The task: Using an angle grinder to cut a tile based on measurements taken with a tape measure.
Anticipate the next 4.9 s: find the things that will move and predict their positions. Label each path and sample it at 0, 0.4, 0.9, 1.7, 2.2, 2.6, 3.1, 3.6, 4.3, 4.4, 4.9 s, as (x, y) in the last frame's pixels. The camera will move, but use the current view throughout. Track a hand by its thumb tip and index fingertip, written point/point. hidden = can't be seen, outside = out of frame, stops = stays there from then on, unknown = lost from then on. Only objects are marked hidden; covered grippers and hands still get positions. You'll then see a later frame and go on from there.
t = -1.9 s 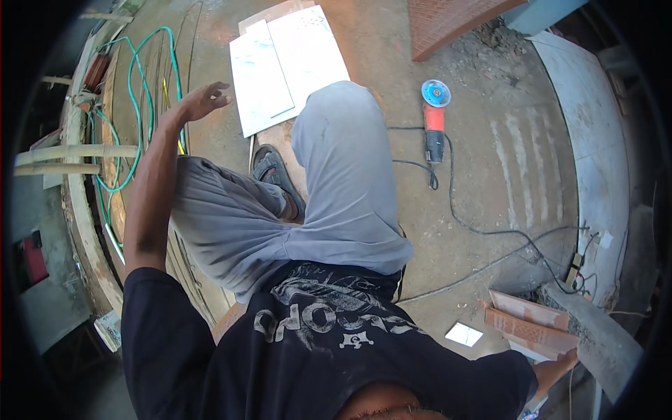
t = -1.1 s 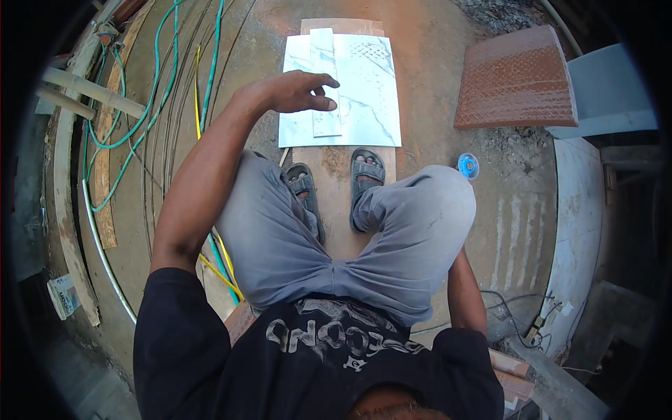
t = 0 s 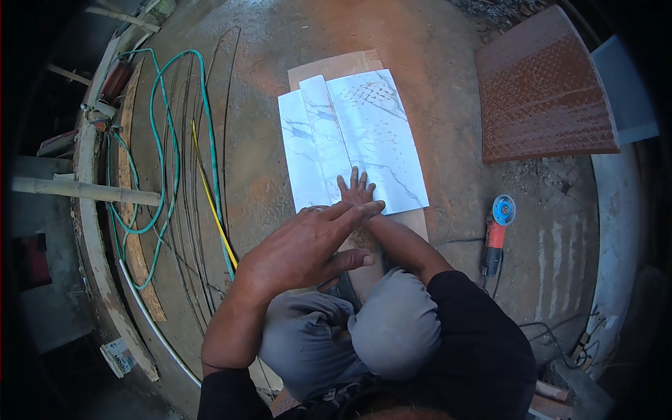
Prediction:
narrow white marble tile strip: (328, 139) (327, 136) (325, 130) (384, 141) (442, 144) (454, 132) (456, 142) stops
large white marble tile with brown back: (353, 143) (353, 143) (353, 143) (353, 143) (353, 143) (353, 143) (350, 148) (351, 155) (355, 134) (357, 130) (335, 107)
left hand: (367, 256)/(374, 196) (387, 267)/(400, 206) (375, 259)/(381, 199) (346, 256)/(349, 196) (348, 254)/(347, 193) (276, 186)/(273, 177) (305, 210)/(297, 207) (284, 213)/(280, 207) (278, 150)/(254, 109) (331, 146)/(315, 99) (314, 90)/(312, 64)
right hand: (339, 196)/(344, 172) (338, 195)/(341, 173) (341, 200)/(340, 171) (416, 210)/(431, 175) (450, 183)/(460, 190) (467, 170)/(475, 168) (419, 189)/(426, 180) (441, 182)/(444, 173) (492, 90)/(478, 105) (492, 89)/(480, 104) (461, 26)/(455, 44)

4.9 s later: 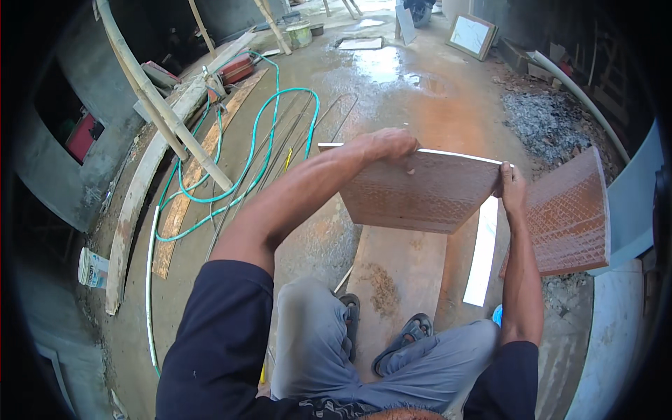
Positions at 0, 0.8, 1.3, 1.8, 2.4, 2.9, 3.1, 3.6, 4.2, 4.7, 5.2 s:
large white marble tile with brown back: (410, 191) (275, 278) (203, 390) outside outside outside outside outside (281, 400) hidden hidden
left hand: (408, 171)/(412, 155) (253, 213)/(247, 190) (159, 373)/(142, 352) outside outside outside outside outside (293, 286)/(297, 256) (372, 311)/(395, 288) (371, 321)/(404, 296)
right hand: (504, 160)/(499, 172) (418, 234)/(419, 231) (404, 235)/(404, 232) (401, 244)/(400, 240) (395, 245)/(396, 243) (390, 249)/(391, 248) (394, 249)/(396, 250) (412, 250)/(415, 248) (592, 227)/(595, 222) (599, 237)/(605, 238) (584, 215)/(588, 218)

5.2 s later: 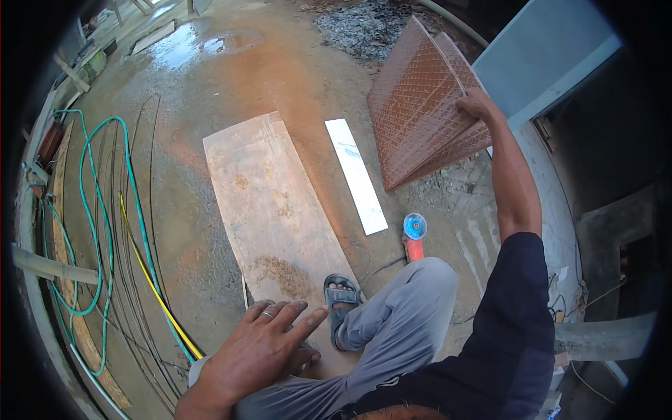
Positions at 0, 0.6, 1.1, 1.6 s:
white marble tile with brown patterned back: (418, 105) (431, 104) (430, 138) (420, 237)
left hand: (313, 354)/(322, 307) (310, 309)/(305, 265) (375, 86)/(357, 86) (310, 101)/(362, 116)
right hand: (460, 102)/(465, 103) (457, 129)/(461, 130) (452, 246)/(454, 236) (430, 282)/(439, 265)

